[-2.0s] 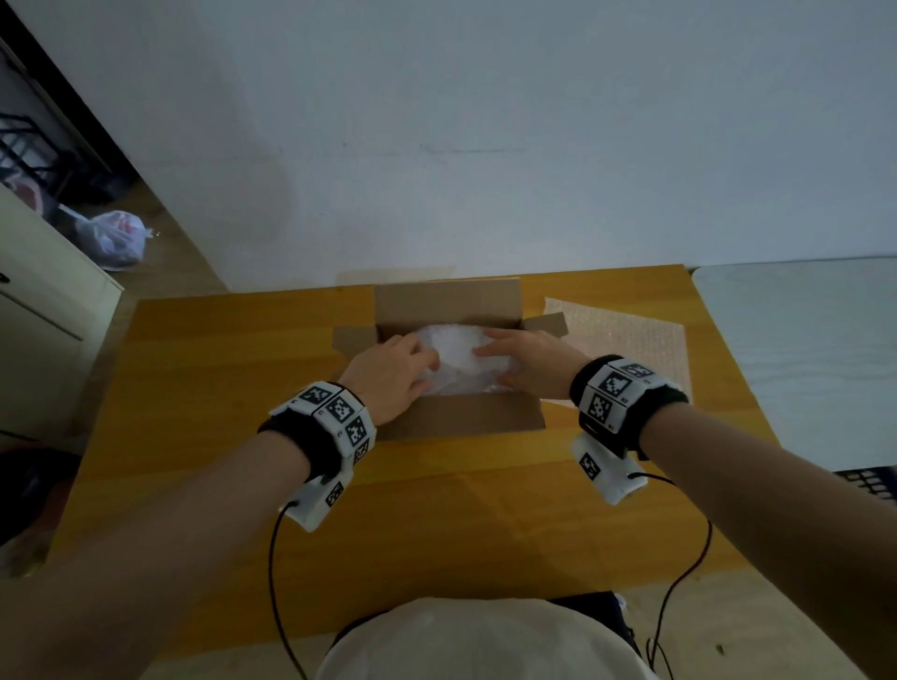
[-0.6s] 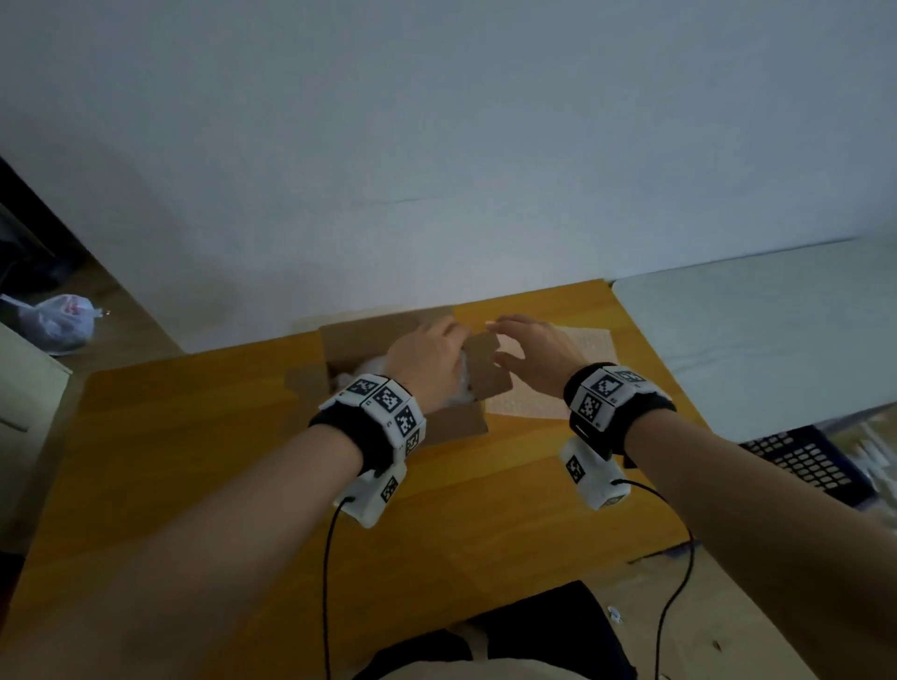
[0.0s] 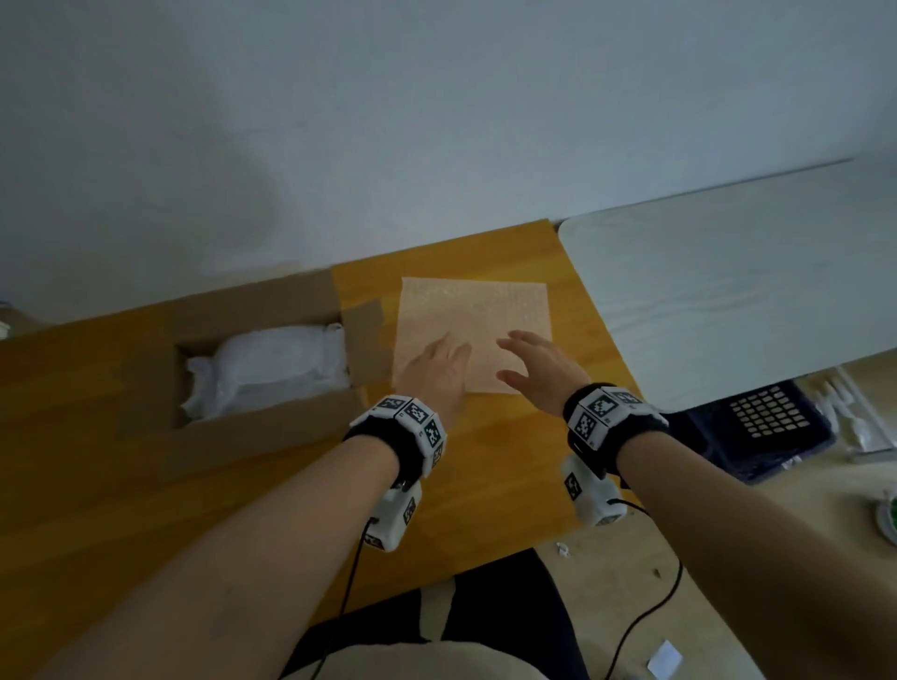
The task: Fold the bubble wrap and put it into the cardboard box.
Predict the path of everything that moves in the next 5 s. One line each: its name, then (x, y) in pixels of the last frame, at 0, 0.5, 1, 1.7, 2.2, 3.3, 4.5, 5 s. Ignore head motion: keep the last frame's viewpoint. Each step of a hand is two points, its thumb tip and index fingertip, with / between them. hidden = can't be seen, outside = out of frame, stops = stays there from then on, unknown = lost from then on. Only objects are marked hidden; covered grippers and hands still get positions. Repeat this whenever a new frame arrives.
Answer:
clear bubble wrap sheet: (471, 328) (475, 332) (498, 339) (380, 201) (236, 331) (240, 335) (240, 331) (273, 339)
left hand: (448, 376)/(469, 339) (458, 383)/(459, 356) (452, 390)/(476, 374) (326, 269)/(341, 256) (178, 392)/(206, 367) (195, 410)/(235, 389) (144, 452)/(182, 411) (211, 440)/(222, 406)
right hand: (497, 370)/(498, 336) (515, 380)/(506, 341) (535, 369)/(532, 362) (438, 261)/(442, 247) (289, 353)/(290, 337) (332, 373)/(325, 382) (320, 397)/(321, 373) (319, 404)/(319, 379)

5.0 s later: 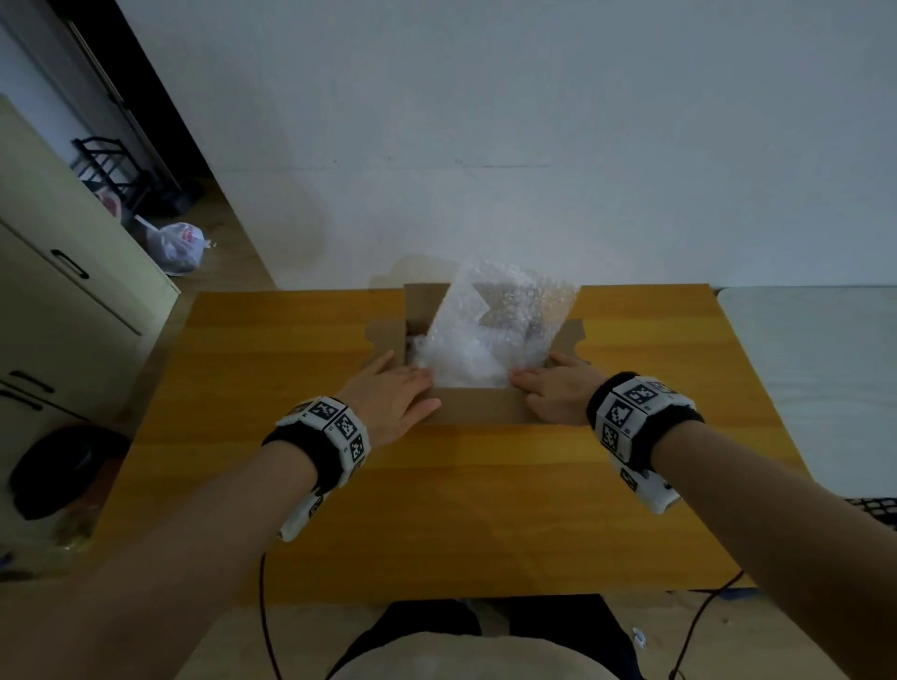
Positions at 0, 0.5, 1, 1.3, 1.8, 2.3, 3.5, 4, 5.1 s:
clear bubble wrap sheet: (491, 329) (494, 325) (491, 325) (486, 330) (481, 336) (479, 344) (476, 341) (470, 338) (501, 351)
left hand: (438, 397)/(433, 375) (443, 370)/(434, 383) (444, 372)/(447, 362) (446, 363)/(449, 354) (455, 358)/(460, 343) (451, 340)/(448, 333) (480, 373)/(481, 333) (496, 369)/(489, 343) (460, 359)/(511, 326)
right hand: (523, 391)/(512, 373) (557, 347)/(526, 348) (546, 286)/(537, 235) (537, 293)/(530, 271) (525, 321)/(508, 326) (515, 363)/(506, 325) (496, 360)/(492, 319) (490, 360)/(486, 338) (533, 362)/(526, 328)

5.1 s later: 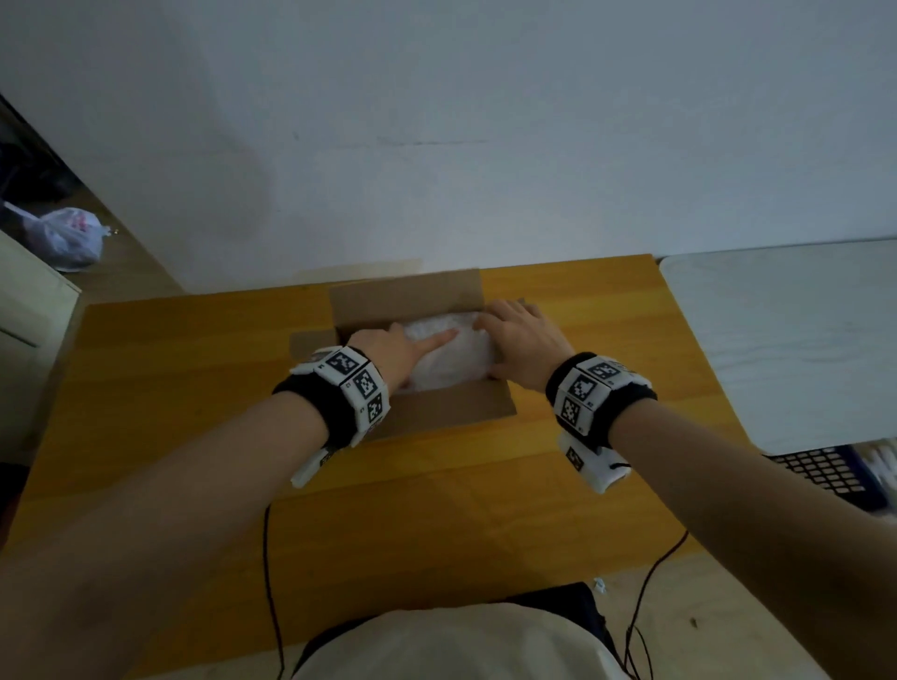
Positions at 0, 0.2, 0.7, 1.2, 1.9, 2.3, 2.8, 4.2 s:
clear bubble wrap sheet: (448, 353) (456, 350) (459, 349) (454, 350) (443, 358) (411, 346) (411, 342) (418, 351)
left hand: (405, 367)/(457, 325) (448, 364)/(469, 319) (454, 380)/(474, 331) (454, 382)/(471, 331) (427, 364)/(437, 339) (499, 368)/(490, 323) (490, 363)/(484, 338) (414, 384)/(394, 343)
right hand: (483, 363)/(474, 326) (485, 363)/(485, 324) (494, 361)/(482, 349) (521, 380)/(472, 357) (494, 343)/(473, 321) (508, 364)/(489, 326) (530, 369)/(484, 338) (416, 386)/(410, 347)

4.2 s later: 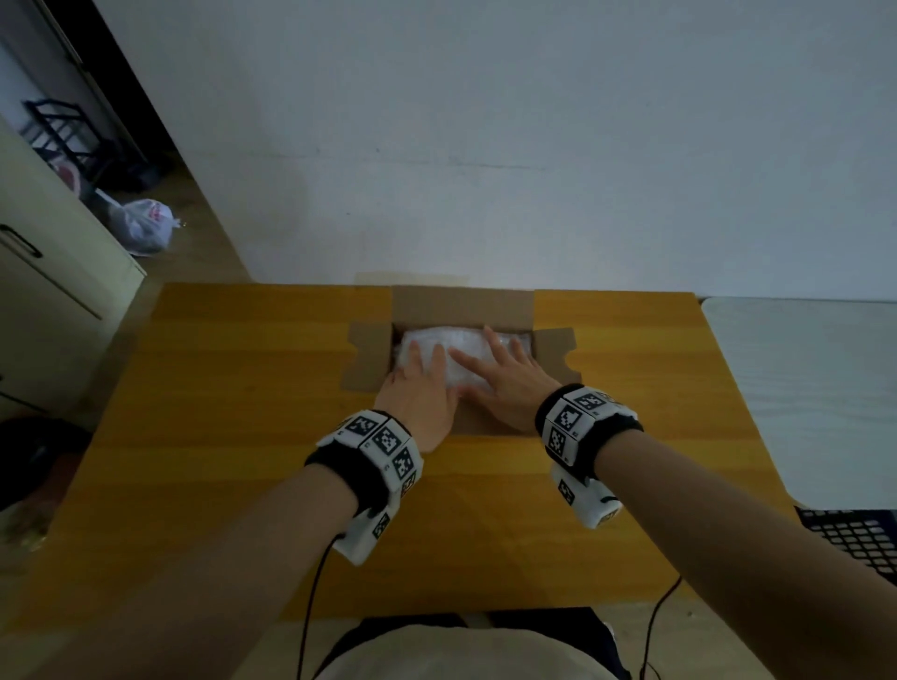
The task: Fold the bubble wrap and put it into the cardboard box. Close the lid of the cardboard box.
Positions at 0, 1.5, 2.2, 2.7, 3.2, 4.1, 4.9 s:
left hand: (456, 383)/(440, 344) (415, 379)/(447, 357) (395, 375)/(407, 346) (380, 368)/(367, 325) (370, 378)/(404, 352) (411, 392)/(408, 360) (415, 368)/(406, 277)
right hand: (458, 386)/(454, 350) (538, 383)/(516, 393) (536, 385)/(531, 333) (534, 386)/(574, 334) (543, 376)/(517, 356) (510, 400)/(512, 359) (507, 374)/(530, 303)

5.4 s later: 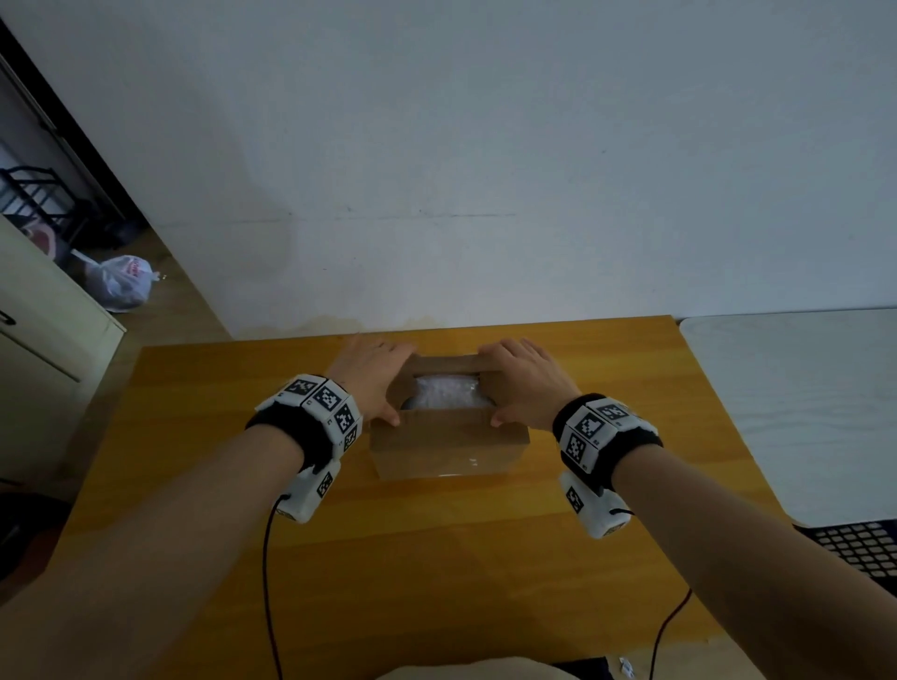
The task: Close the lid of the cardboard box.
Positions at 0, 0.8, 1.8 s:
left hand: (406, 419)/(417, 351) (436, 439)/(430, 392) (412, 443)/(398, 398)
right hand: (490, 421)/(480, 346) (469, 446)/(461, 395) (498, 436)/(490, 397)

